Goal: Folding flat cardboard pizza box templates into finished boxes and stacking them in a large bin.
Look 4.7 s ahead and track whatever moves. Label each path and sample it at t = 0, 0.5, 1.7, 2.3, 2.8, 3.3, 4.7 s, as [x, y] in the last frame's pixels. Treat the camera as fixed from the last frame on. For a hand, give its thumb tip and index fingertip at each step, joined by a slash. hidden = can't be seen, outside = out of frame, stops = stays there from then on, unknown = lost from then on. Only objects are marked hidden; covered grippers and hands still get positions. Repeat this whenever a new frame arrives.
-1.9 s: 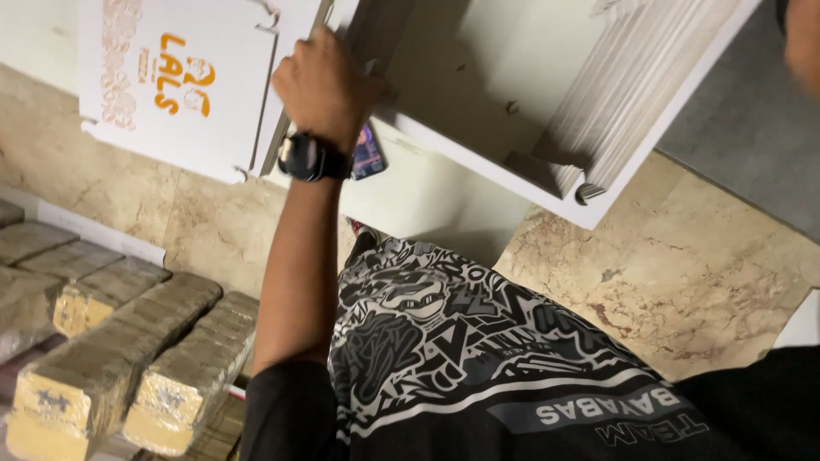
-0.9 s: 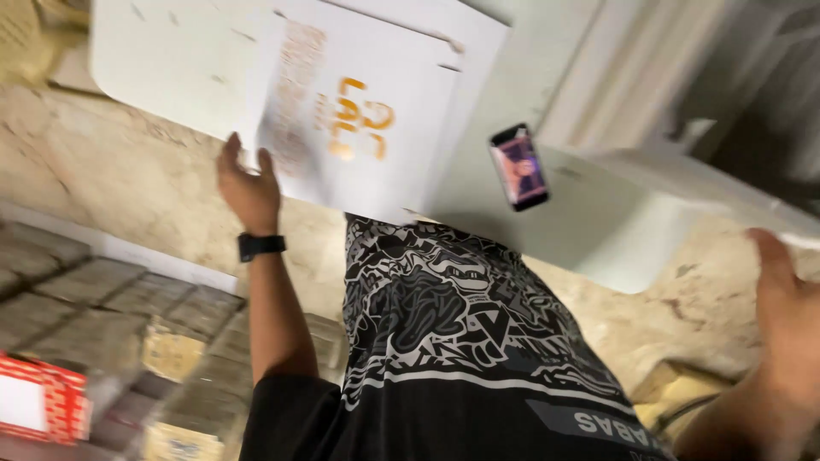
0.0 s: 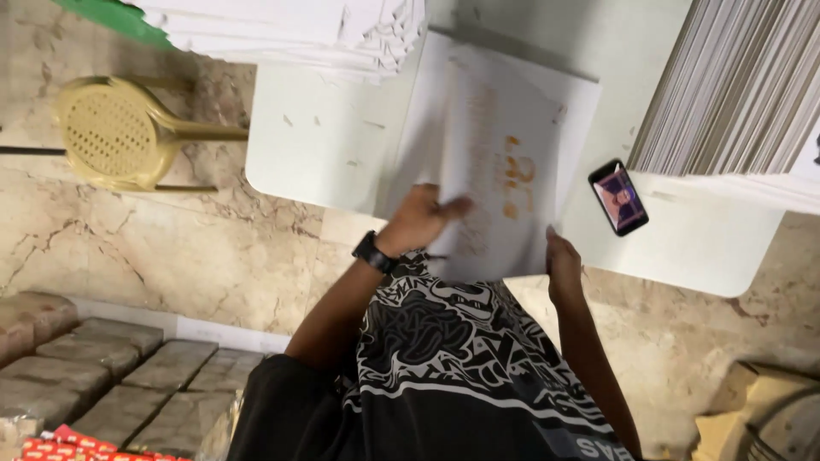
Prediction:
bunch of trimmed pizza box templates: [502, 166] outside [440, 22] stops
bunch of pizza box sheets with borders: [420, 115] [420, 115] [504, 150] [505, 149] [506, 154] [504, 154] [500, 150]
left hand: [466, 207]/[454, 223] [210, 37]/[214, 28] [422, 216]/[411, 222] [421, 218]/[404, 195] [417, 206]/[399, 189] [424, 205]/[407, 189] [404, 200]/[390, 187]
right hand: [553, 231]/[551, 238] [568, 248]/[559, 240] [551, 237]/[574, 234] [544, 247]/[562, 244] [556, 252]/[567, 242] [553, 251]/[560, 240] [558, 242]/[562, 234]

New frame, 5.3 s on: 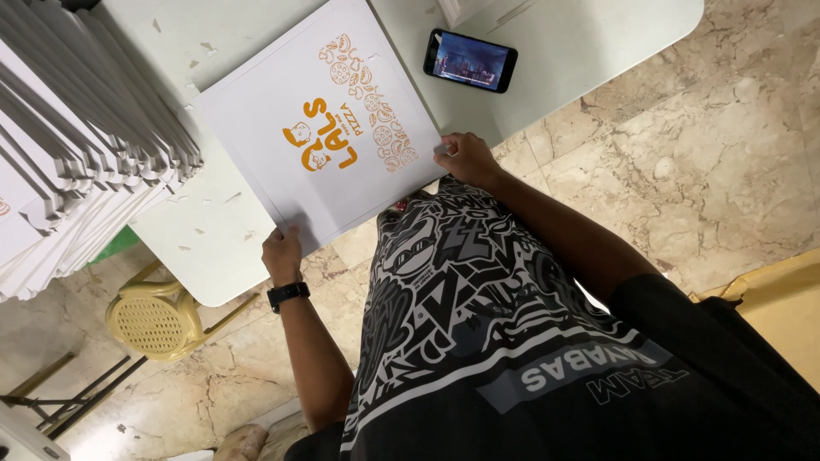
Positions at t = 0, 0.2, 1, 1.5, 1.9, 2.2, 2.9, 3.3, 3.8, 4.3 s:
bunch of pizza box sheets with borders: [323, 131] [321, 129] [323, 129] [323, 128] [320, 129] [320, 133] [320, 133] [318, 136] [304, 131] [286, 150]
left hand: [294, 231]/[284, 230] [288, 231]/[282, 229] [293, 229]/[285, 229] [295, 231]/[288, 230] [296, 232]/[291, 230] [298, 232]/[292, 228] [285, 226]/[274, 231] [289, 217]/[283, 223] [275, 218]/[287, 233] [273, 283]/[274, 306]
right hand: [436, 156]/[441, 141] [436, 155]/[440, 142] [438, 154]/[441, 141] [438, 155]/[443, 139] [438, 155]/[441, 140] [437, 155]/[441, 139] [437, 155]/[443, 141] [438, 153]/[442, 141] [438, 133]/[443, 130] [392, 124]/[384, 131]

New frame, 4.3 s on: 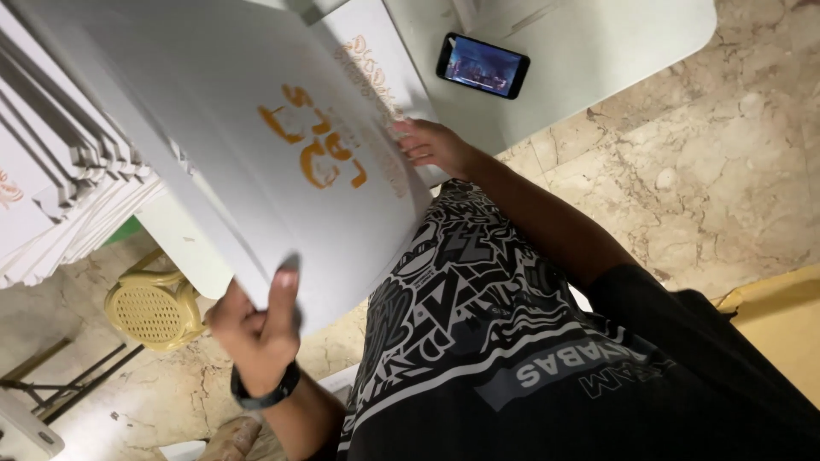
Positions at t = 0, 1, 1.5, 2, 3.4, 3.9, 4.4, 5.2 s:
bunch of pizza box sheets with borders: [301, 141] [334, 208] [306, 145] [332, 155] stops
left hand: [286, 273]/[285, 297] [300, 225]/[273, 225] [302, 234]/[284, 237] [332, 235]/[318, 265] [384, 217]/[399, 232] [450, 171]/[395, 119] [449, 181]/[398, 120] [434, 194]/[412, 126]
right hand: [406, 120]/[397, 128] [416, 147]/[416, 116] [407, 140]/[410, 122] [404, 146]/[420, 135] [461, 181]/[471, 179] [448, 192]/[454, 202] [450, 182]/[447, 204] [451, 181]/[448, 208]

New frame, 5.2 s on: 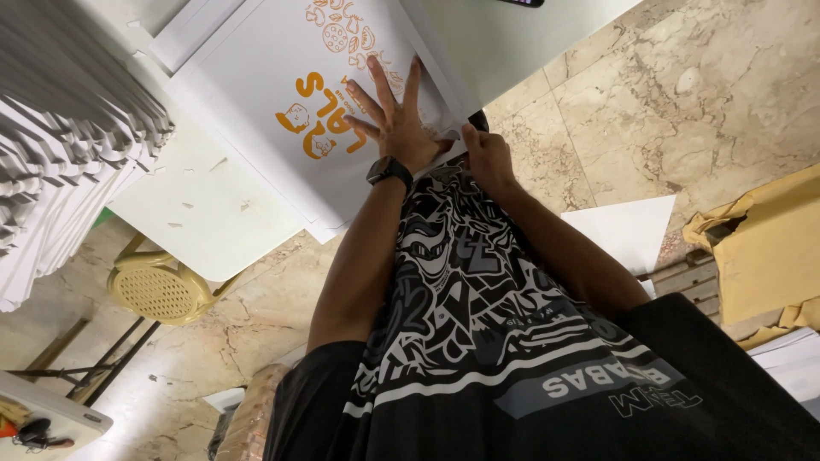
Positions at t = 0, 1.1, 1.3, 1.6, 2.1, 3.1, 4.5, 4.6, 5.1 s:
bunch of pizza box sheets with borders: [320, 113] [316, 116] [321, 116] [330, 108] [321, 118] [329, 115] [330, 113] [333, 113] [336, 110]
left hand: [446, 144]/[413, 62] [431, 149]/[395, 72] [319, 183]/[284, 176] [303, 214]/[295, 214] [314, 208]/[310, 221] [325, 213]/[317, 221] [353, 227]/[363, 231] [360, 235]/[362, 243] [363, 227]/[364, 241]
right hand: [466, 126]/[465, 160] [452, 125]/[463, 140] [469, 125]/[476, 123] [397, 144]/[398, 137] [320, 221]/[339, 217] [327, 212]/[335, 220] [337, 221]/[354, 214] stops

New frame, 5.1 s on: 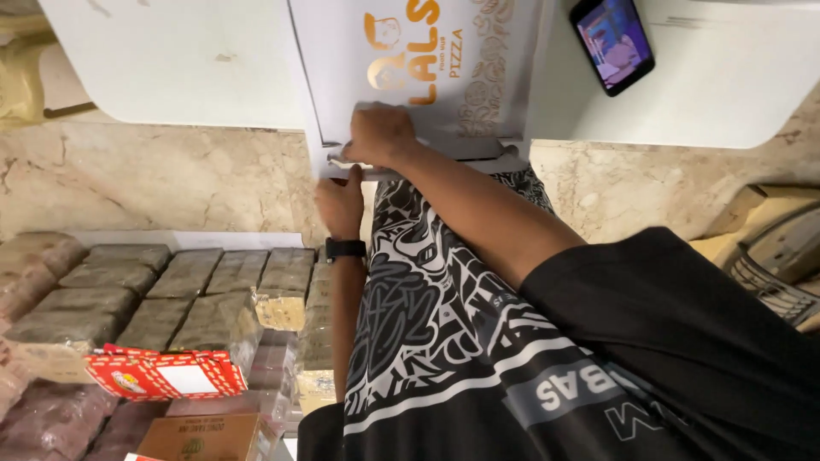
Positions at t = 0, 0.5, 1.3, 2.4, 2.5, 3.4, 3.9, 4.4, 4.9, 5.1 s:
bunch of pizza box sheets with borders: [413, 49] [419, 50] [412, 41] [441, 240] [459, 238] [432, 42] [420, 35] [422, 37] [415, 33] [417, 33]
left hand: [354, 173]/[344, 186] [348, 153]/[327, 156] [334, 160]/[303, 131] [330, 281]/[311, 320] [471, 243]/[433, 289] unknown
right hand: [338, 150]/[367, 155] [344, 152]/[371, 157] [346, 150]/[363, 146] [519, 218]/[565, 190] [507, 234]/[510, 215] [497, 151]/[490, 158] [494, 153]/[489, 164] [520, 146]/[490, 170] [510, 142]/[490, 163] [512, 145]/[494, 173]

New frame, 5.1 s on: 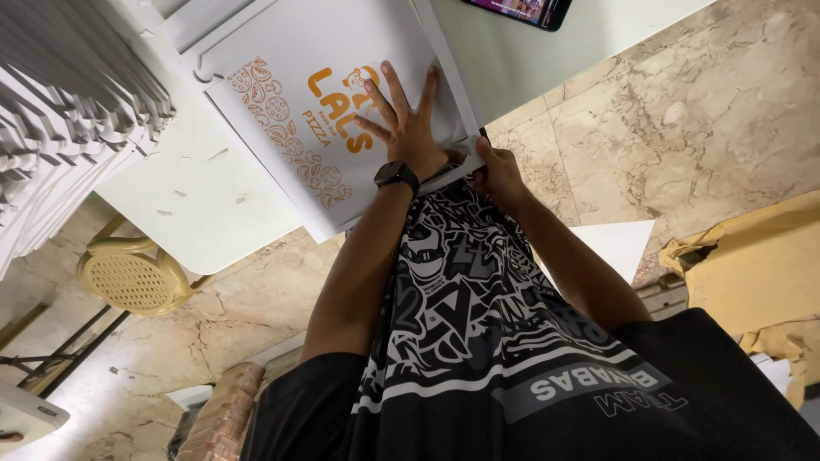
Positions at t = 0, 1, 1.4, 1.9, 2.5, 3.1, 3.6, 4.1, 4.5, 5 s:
bunch of pizza box sheets with borders: [341, 108] [336, 108] [333, 104] [332, 104] [338, 108] [344, 109] [350, 109] [342, 118] [325, 129] [343, 116]
left hand: [441, 152]/[432, 69] [429, 139]/[429, 72] [428, 142]/[429, 72] [417, 139]/[427, 71] [469, 151]/[430, 71] [318, 222]/[298, 220] [320, 204]/[321, 210] [319, 207]/[325, 214] [319, 229]/[322, 234] [356, 228]/[352, 236]
right hand: [480, 138]/[479, 171] [453, 142]/[474, 163] [450, 145]/[469, 167] [446, 146]/[465, 167] [443, 172]/[472, 189] [484, 116]/[487, 146] [322, 217]/[341, 198] [319, 211]/[328, 211] [308, 224]/[326, 222] [327, 232]/[346, 224]

